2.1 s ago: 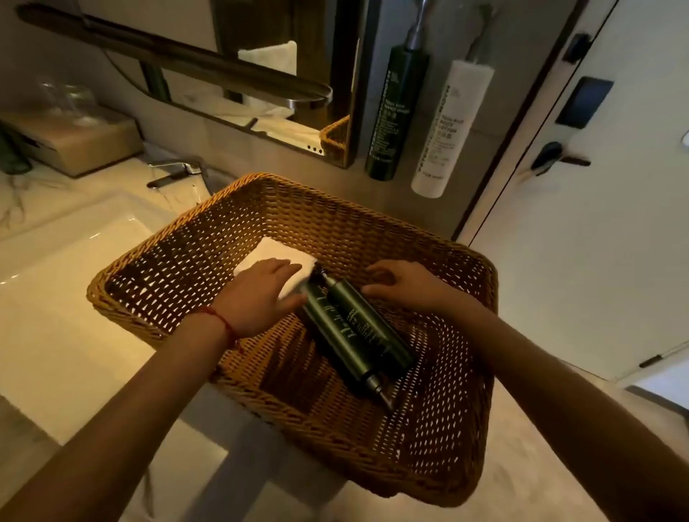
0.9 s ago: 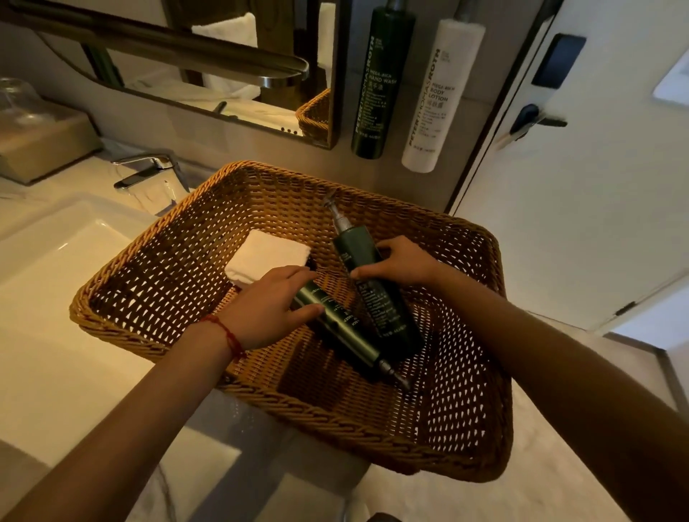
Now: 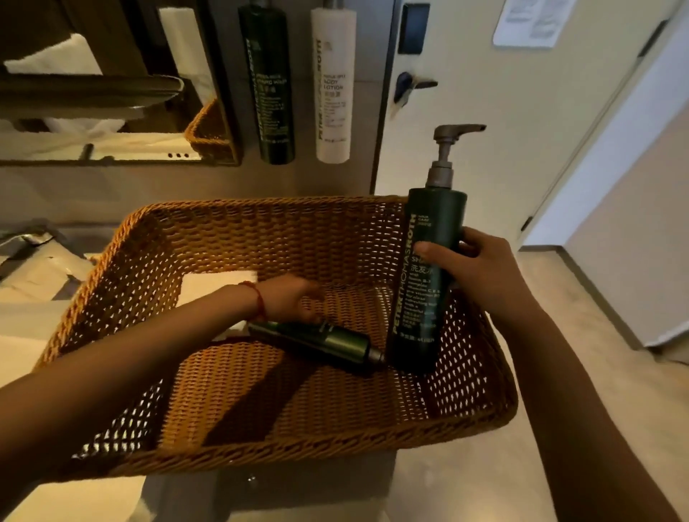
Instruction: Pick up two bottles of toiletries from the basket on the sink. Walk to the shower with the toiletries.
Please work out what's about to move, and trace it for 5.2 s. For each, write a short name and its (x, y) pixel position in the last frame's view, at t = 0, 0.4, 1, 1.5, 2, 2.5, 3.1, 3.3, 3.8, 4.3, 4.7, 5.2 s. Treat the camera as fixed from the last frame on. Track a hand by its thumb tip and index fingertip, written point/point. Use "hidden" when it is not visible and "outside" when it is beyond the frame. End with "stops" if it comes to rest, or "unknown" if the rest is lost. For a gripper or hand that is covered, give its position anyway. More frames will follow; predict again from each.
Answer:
green shampoo pump bottle: (424, 278) (431, 294) (421, 291) (441, 289) (399, 346) hidden hidden hidden hidden hidden hidden hidden
green body cleanser pump bottle: (312, 340) (311, 339) (301, 310) (306, 286) (140, 396) hidden hidden hidden hidden hidden hidden hidden
left hand: (320, 315)/(326, 294) (305, 349)/(320, 329) (303, 316)/(309, 307) (319, 291)/(311, 283) (175, 433)/(160, 377) unknown
right hand: (417, 245)/(425, 228) (428, 258)/(437, 245) (421, 252)/(427, 240) (440, 241)/(436, 230) (364, 261)/(352, 256) unknown

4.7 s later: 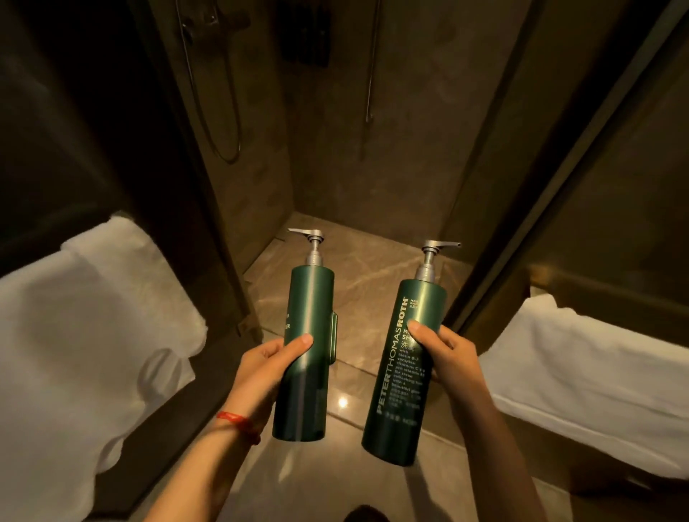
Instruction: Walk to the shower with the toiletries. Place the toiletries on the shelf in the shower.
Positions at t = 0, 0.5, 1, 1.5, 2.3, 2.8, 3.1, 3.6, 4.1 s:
green shampoo pump bottle: (405, 369) (392, 222) (374, 153) (364, 110) (299, 91) (254, 51) (230, 17) outside outside
green body cleanser pump bottle: (306, 352) (334, 217) (331, 140) (325, 116) (281, 113) (235, 69) (204, 28) outside outside
left hand: (314, 335)/(310, 350) (340, 205)/(339, 218) (339, 129)/(335, 146) (329, 106)/(327, 120) (279, 102)/(279, 118) (233, 60)/(231, 67) (206, 19)/(198, 26) outside outside
right hand: (406, 323)/(401, 325) (394, 194)/(391, 197) (376, 132)/(376, 138) (363, 94)/(362, 98) (284, 80)/(283, 82) (239, 34)/(236, 34) outside outside outside

